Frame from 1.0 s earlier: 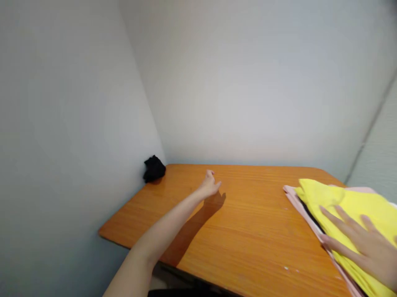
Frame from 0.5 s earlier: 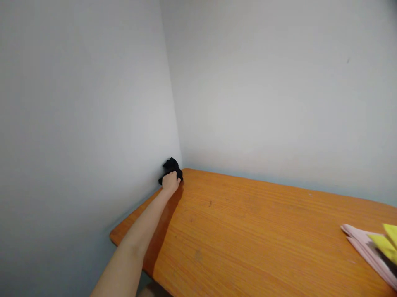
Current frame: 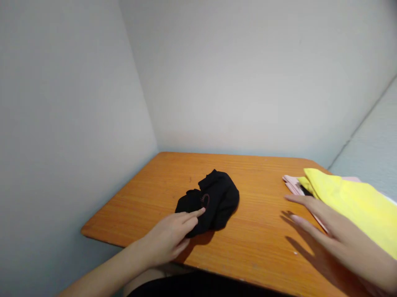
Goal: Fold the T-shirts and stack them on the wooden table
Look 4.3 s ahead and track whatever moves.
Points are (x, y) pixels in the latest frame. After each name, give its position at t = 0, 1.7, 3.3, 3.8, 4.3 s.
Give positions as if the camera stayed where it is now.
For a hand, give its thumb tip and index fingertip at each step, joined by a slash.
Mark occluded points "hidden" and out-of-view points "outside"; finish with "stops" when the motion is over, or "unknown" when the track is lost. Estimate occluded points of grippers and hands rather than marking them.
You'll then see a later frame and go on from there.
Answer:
black T-shirt with heart print: (211, 202) (205, 241) (210, 217) (195, 224) (186, 234)
left hand: (186, 236)/(203, 231) (152, 153)/(157, 143) (227, 250)/(222, 255) unknown
right hand: (287, 221)/(278, 199) (281, 170)/(280, 159) (256, 158)/(257, 155) (180, 168)/(181, 163) (171, 167)/(175, 159)

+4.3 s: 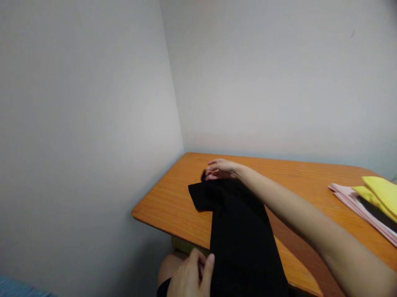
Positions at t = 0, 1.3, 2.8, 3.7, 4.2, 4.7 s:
black T-shirt with heart print: (242, 235) (252, 224) (329, 212) outside outside (270, 186)
pink T-shirt: (349, 200) (349, 200) (349, 200) (349, 200) (381, 228) hidden
stack of folded yellow and black T-shirts: (380, 198) (380, 198) (380, 198) (380, 198) outside (241, 140)
left hand: (204, 250)/(202, 261) (245, 205)/(245, 195) unknown
right hand: (207, 172)/(209, 166) (245, 290)/(225, 254) outside outside unknown

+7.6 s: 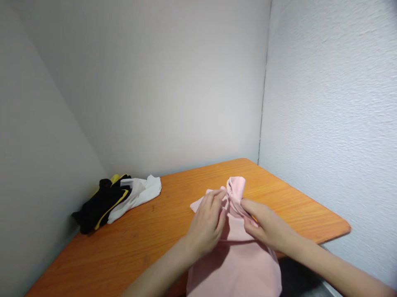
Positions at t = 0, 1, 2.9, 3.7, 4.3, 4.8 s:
pink T-shirt: (234, 243) (220, 244) (360, 239) outside outside outside
left hand: (226, 213)/(231, 194) (216, 244)/(206, 247) (192, 83)/(169, 86) unknown
right hand: (247, 220)/(246, 223) (220, 235)/(221, 244) unknown

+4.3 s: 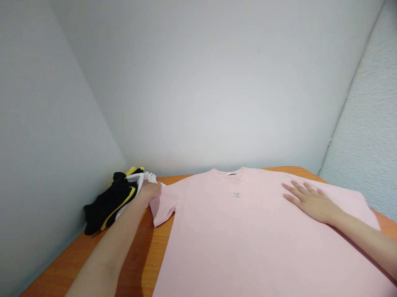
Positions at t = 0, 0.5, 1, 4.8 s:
pink T-shirt: (248, 235) (253, 237) (258, 257) (211, 220)
left hand: (166, 188)/(164, 184) (186, 187)/(183, 180) (197, 199)/(194, 187) (154, 231)/(154, 238)
right hand: (289, 199)/(285, 186) (288, 196)/(286, 184) (283, 193)/(282, 179) (192, 185)/(199, 175)

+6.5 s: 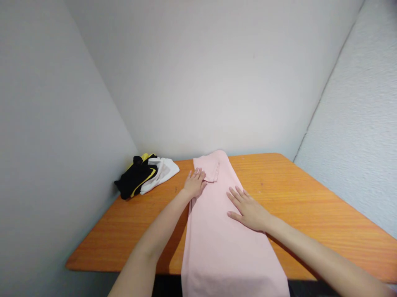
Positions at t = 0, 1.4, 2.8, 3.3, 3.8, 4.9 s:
black T-shirt with heart print: (133, 177) (133, 177) (133, 177) (133, 177) (94, 177) (98, 178)
pink T-shirt: (223, 227) (225, 249) (288, 204) (273, 214) stops
stack of folded yellow and black T-shirts: (150, 173) (150, 173) (150, 173) (131, 169) (120, 169) (124, 174)
left hand: (207, 185)/(206, 176) (167, 254)/(181, 244) (300, 255)/(290, 230) (134, 181)/(129, 172) (117, 181)/(114, 183) (160, 204)/(168, 196)
right hand: (230, 218)/(228, 198) (288, 259)/(268, 245) unknown

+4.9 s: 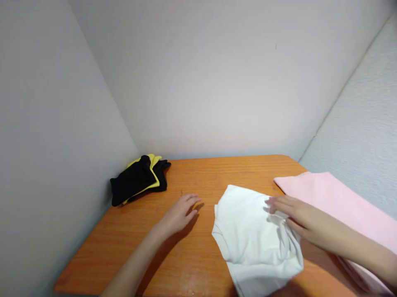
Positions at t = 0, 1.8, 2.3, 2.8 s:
white T-shirt: hidden (215, 221) (218, 228) (220, 236)
left hand: (195, 211)/(202, 201) (201, 229)/(196, 228) unknown

